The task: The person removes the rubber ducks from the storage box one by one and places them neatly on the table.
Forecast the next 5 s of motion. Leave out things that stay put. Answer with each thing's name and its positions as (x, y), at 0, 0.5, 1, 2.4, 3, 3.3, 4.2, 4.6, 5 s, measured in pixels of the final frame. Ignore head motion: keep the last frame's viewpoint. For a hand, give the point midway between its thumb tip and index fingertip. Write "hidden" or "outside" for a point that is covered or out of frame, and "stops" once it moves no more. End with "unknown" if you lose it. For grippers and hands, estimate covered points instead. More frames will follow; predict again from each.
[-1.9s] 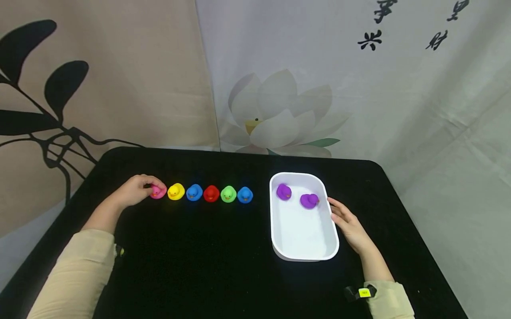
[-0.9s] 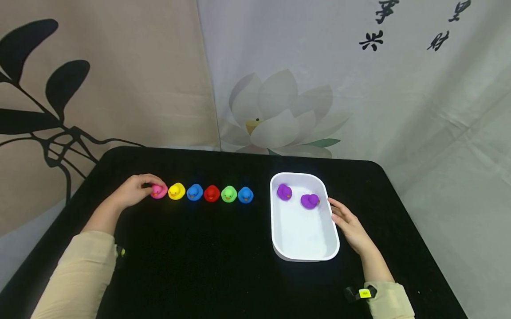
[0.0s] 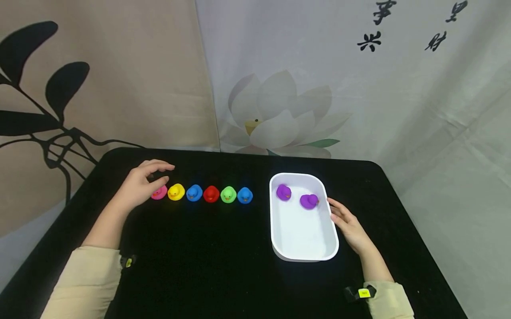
left hand: (167, 173) (200, 174) (239, 182) (302, 197) (305, 196) (307, 197) (311, 199) (313, 203) (313, 203)

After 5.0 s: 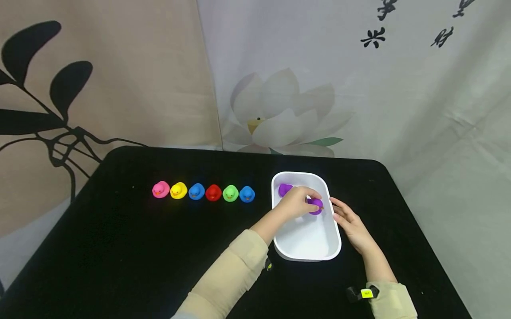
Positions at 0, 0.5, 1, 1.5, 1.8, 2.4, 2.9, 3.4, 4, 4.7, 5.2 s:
purple rubber duck: (315, 206) (313, 206) (306, 206) (295, 204) (282, 203) (258, 203) (231, 202) (207, 197) (183, 192) (158, 185) (147, 183)
left hand: (315, 203) (314, 203) (306, 206) (293, 204) (281, 203) (256, 203) (228, 202) (202, 198) (178, 192) (154, 185) (142, 181)

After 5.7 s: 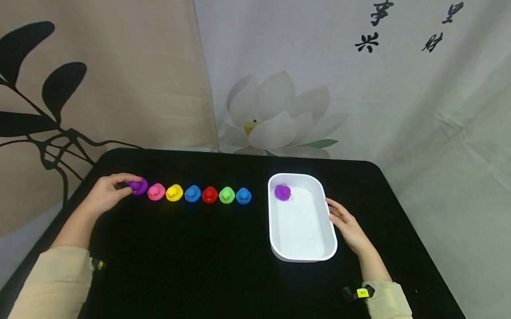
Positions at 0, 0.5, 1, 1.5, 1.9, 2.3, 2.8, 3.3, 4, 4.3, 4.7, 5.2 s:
left hand: (133, 183) (132, 184) (133, 186) (133, 184) (131, 183) (131, 178) (155, 173) (192, 175) (245, 187) (260, 191) (271, 192) (278, 190)

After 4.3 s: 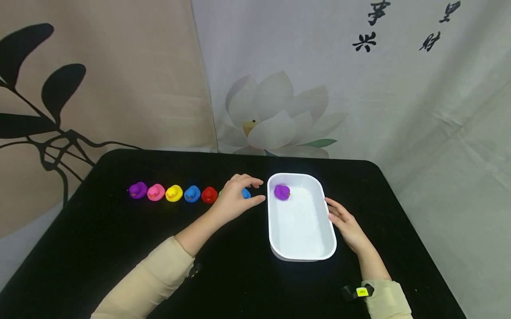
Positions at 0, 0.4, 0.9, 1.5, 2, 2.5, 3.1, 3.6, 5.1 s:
purple rubber duck: (282, 192) (282, 192) (282, 192) (283, 191) (284, 191) (284, 192) (284, 191) (282, 189) (262, 193)
left hand: (259, 191) (270, 192) (278, 190) (282, 188) (283, 188) (282, 189) (284, 189) (283, 188) (259, 191)

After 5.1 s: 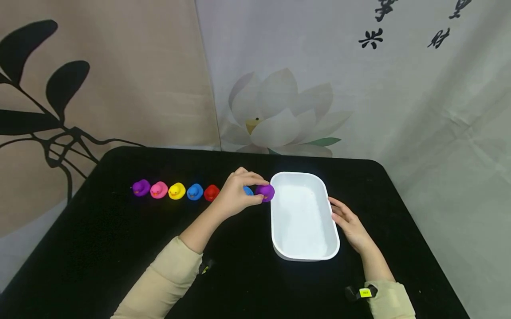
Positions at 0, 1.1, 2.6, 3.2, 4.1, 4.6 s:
purple rubber duck: (265, 192) (213, 192) (146, 185) (130, 184) (120, 182) (120, 184)
left hand: (262, 190) (206, 192) (141, 184) (124, 182) (114, 178) (114, 178)

